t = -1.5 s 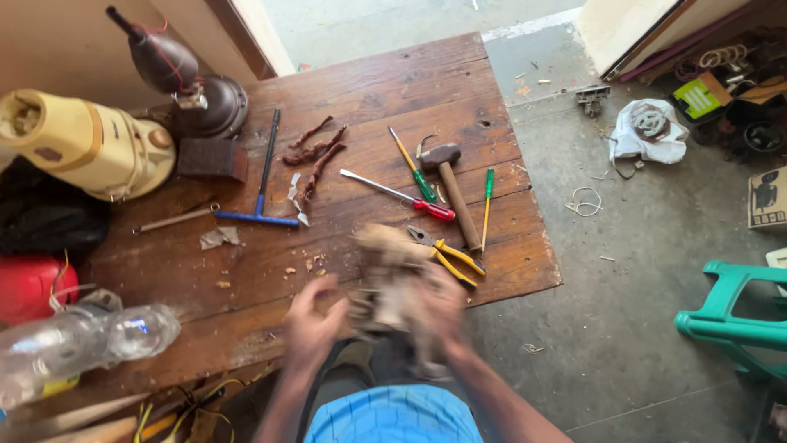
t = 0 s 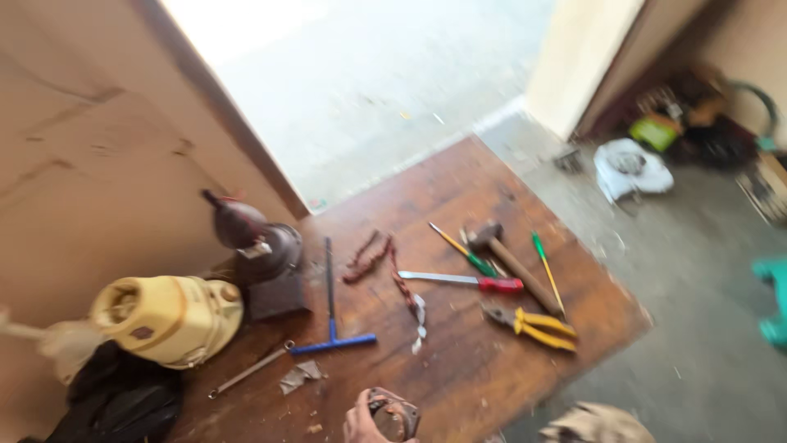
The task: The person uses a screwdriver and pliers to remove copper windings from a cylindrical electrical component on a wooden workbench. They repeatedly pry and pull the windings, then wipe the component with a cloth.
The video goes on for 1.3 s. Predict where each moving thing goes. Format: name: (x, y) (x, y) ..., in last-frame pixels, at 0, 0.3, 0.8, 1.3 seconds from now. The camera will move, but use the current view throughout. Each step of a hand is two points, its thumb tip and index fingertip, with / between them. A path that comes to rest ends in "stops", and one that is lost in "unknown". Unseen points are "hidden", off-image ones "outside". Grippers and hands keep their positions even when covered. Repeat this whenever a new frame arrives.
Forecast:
beige cloth rag: hidden (463, 362) (597, 367) (584, 319)
cylindrical motor stator: (392, 415) (399, 382) stops
left hand: (414, 434)/(363, 378) (417, 403)/(371, 346) (582, 369)/(549, 340) (551, 304)/(565, 307)

